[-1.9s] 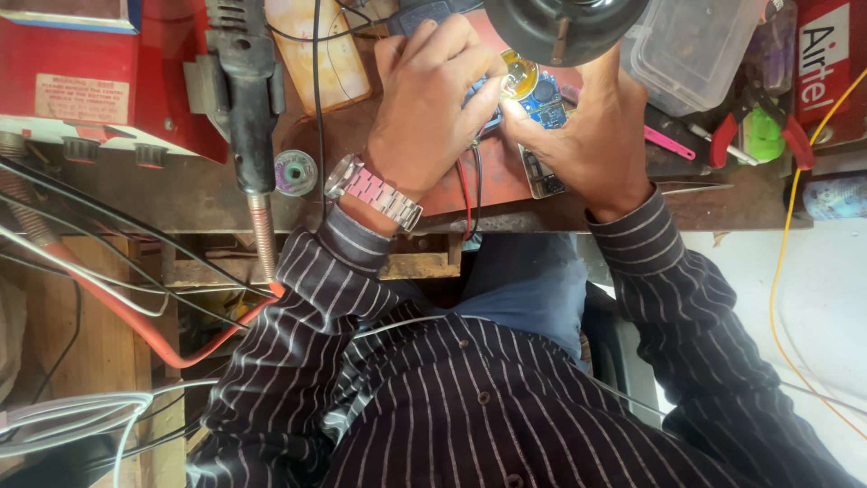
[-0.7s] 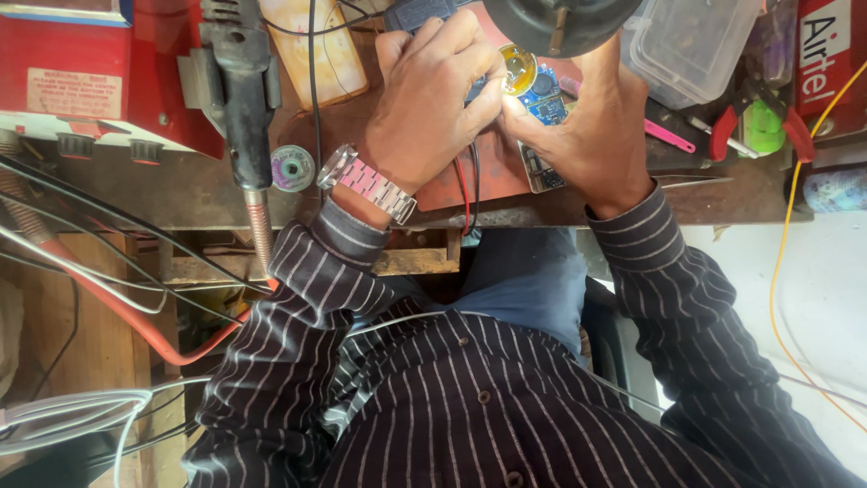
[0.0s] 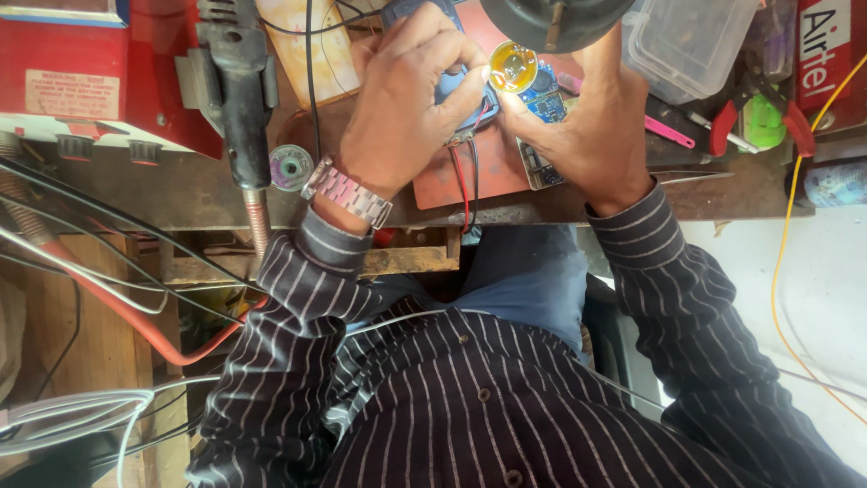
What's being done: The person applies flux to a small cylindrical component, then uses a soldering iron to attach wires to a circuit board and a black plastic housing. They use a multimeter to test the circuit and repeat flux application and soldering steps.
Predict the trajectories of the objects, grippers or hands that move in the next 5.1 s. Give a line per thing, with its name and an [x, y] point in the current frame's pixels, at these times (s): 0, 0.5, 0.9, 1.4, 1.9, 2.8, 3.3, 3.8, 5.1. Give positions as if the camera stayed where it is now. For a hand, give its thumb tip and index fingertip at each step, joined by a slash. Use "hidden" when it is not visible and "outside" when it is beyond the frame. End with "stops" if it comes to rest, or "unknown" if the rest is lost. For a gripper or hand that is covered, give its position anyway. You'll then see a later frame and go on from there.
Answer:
thin red wire: hidden hidden hidden hidden hidden hidden [409, 146] [379, 66] [385, 74]
left hand: [485, 77]/[475, 74] [493, 84]/[481, 80] [497, 84]/[487, 82] [502, 78]/[490, 80] [504, 77]/[493, 76] [490, 72]/[482, 67] [425, 81]/[416, 77] [373, 92]/[363, 87] [439, 137]/[430, 130]
right hand: [504, 92]/[561, 14] [500, 93]/[562, 18] [506, 101]/[563, 29] [508, 101]/[561, 38] [510, 100]/[560, 38] [499, 92]/[567, 27] [617, 36]/[659, 10] [589, 51]/[615, 22] [476, 244]/[477, 228]

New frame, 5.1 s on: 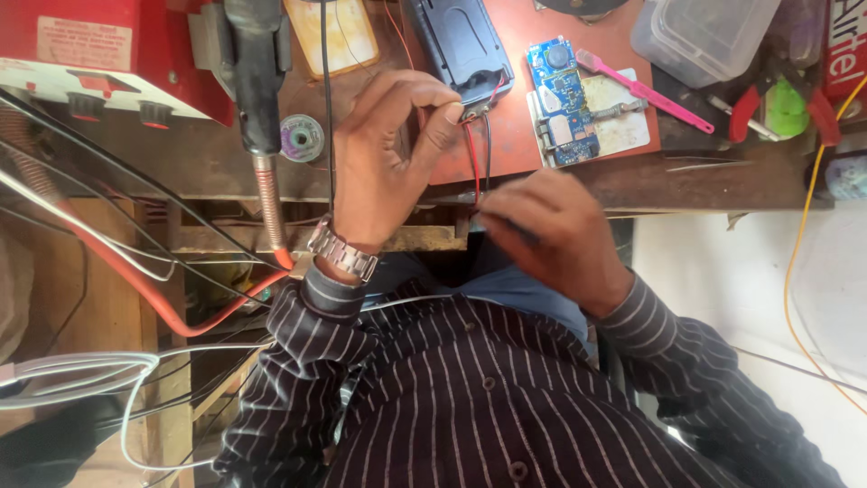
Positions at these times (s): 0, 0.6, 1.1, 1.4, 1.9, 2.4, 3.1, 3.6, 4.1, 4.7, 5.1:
blue and yellow soldering iron: hidden hidden hidden hidden hidden hidden hidden outside outside [557, 223] [631, 145]
thin red wire: [401, 38] [398, 28] [396, 21] [398, 23] [398, 21] [398, 21] hidden hidden hidden [379, 10] [392, 16]
left hand: [454, 107]/[444, 99] [444, 87]/[437, 76] [449, 77]/[441, 69] [449, 84]/[442, 77] [449, 83]/[443, 73] [447, 82]/[444, 70] [444, 90]/[439, 73] [443, 95]/[434, 63] [444, 101]/[435, 47] [444, 93]/[441, 74] [444, 87]/[438, 78]
right hand: [486, 221]/[487, 205] [478, 101]/[482, 88] [482, 77]/[487, 72] [480, 81]/[486, 71] [481, 83]/[487, 66] [488, 84]/[501, 56] [457, 132]/[458, 83] outside outside [597, 257]/[622, 232] [716, 199]/[667, 147]

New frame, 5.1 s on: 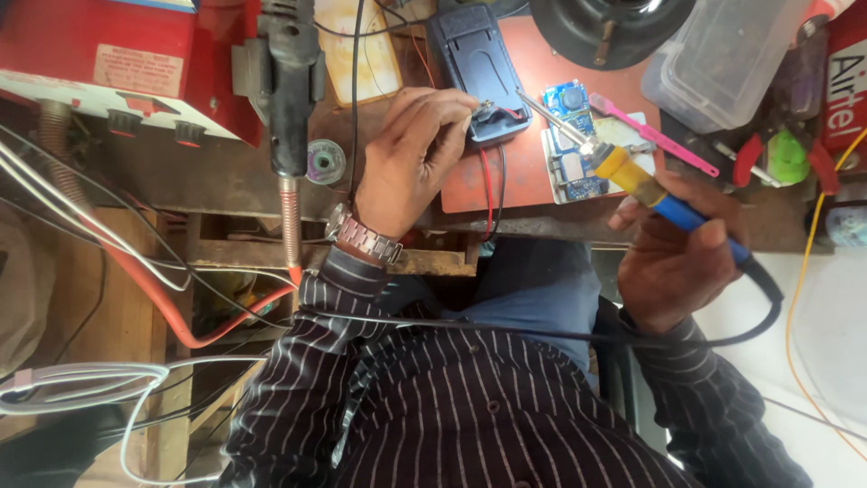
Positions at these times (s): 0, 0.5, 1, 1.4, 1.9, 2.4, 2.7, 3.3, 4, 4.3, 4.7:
blue and yellow soldering iron: [642, 187] [633, 153] [621, 148] stops
thin red wire: [421, 57] [429, 60] [432, 69] stops
right hand: [723, 243]/[676, 190] [657, 162]/[660, 153] [639, 150]/[639, 145] stops

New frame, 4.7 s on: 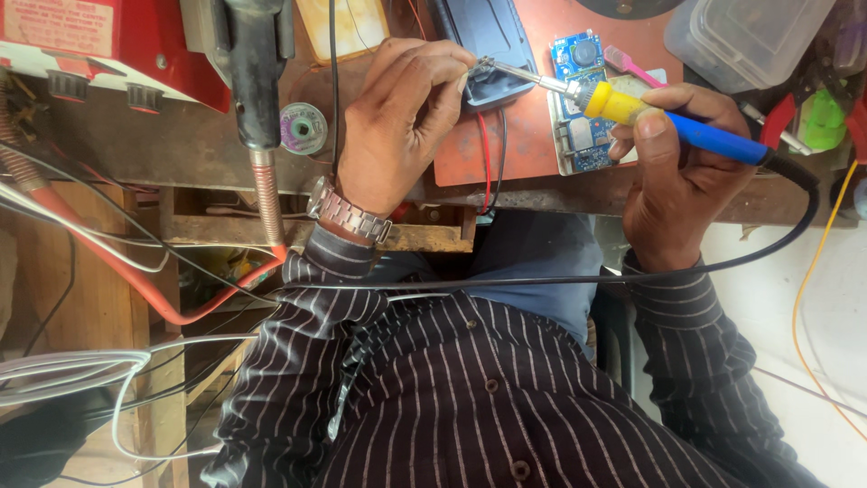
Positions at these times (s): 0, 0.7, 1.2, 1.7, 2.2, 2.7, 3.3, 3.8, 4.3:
blue and yellow soldering iron: [637, 113] [642, 110] [647, 113] [655, 121] [662, 128] [671, 139] [580, 141] hidden hidden
thin red wire: [417, 19] [418, 21] [418, 22] [419, 21] [419, 20] [426, 39] stops
left hand: [460, 76]/[457, 74] [460, 75]/[458, 73] [461, 76]/[459, 73] [461, 76]/[459, 74] [463, 80]/[458, 74] [477, 100]/[458, 45] [426, 145]/[419, 120] [138, 55]/outside [77, 47]/outside
right hand: [653, 116]/[658, 107] [662, 114]/[667, 102] [674, 120]/[684, 111] [682, 131]/[690, 122] [688, 139]/[700, 129] [701, 152]/[709, 137] [565, 163]/[630, 125] unknown

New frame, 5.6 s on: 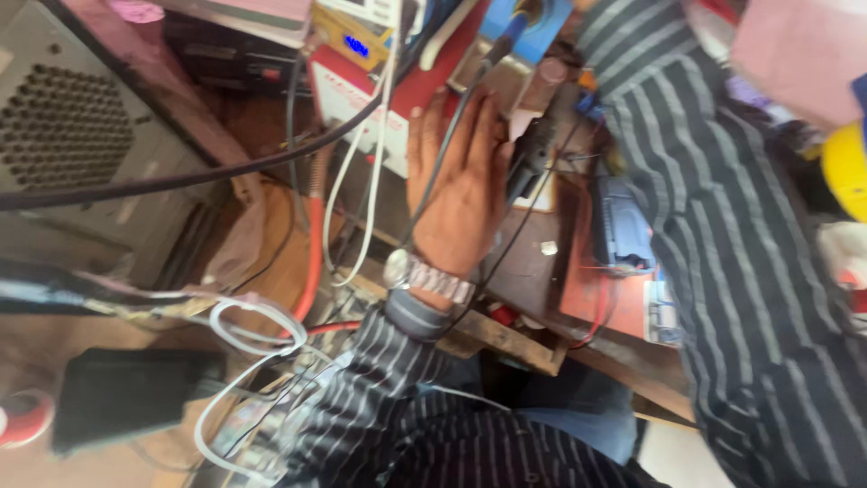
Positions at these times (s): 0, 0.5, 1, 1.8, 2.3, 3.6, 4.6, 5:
dark digital multimeter: [620, 225] [620, 225] [625, 226] [631, 227] [639, 224] [645, 258] [588, 249] [566, 234]
left hand: [504, 142]/[484, 89] [507, 141]/[490, 89] [510, 152]/[496, 91] [652, 274]/[634, 214] [601, 258]/[594, 233] [597, 287]/[588, 237] [523, 234]/[549, 187] [509, 250]/[523, 196]

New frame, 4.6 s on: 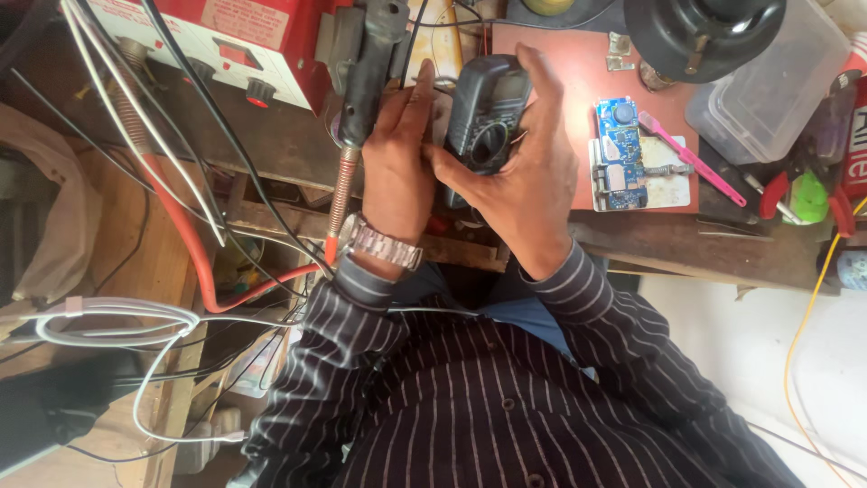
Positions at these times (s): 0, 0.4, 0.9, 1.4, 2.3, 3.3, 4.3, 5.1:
dark digital multimeter: [484, 125] [459, 111] [458, 98] [457, 107] stops
pink toothbrush: [692, 159] [692, 159] [692, 159] [692, 159] [705, 157] [714, 137] [696, 149] [665, 144]
blue circuit board in clamp holder: [629, 156] [629, 156] [629, 156] [629, 156] [630, 156] [588, 160] stops
left hand: [421, 123]/[426, 51] [410, 148]/[405, 73] [414, 163]/[389, 91] [441, 215]/[459, 186] [631, 199]/[619, 78] [589, 220]/[561, 88] stops
right hand: [431, 151]/[530, 56] [406, 134]/[481, 46] [402, 132]/[492, 33] [605, 179]/[620, 147] [681, 162]/[689, 143] [666, 152]/[628, 129] [660, 164]/[634, 143] [647, 160]/[618, 145]

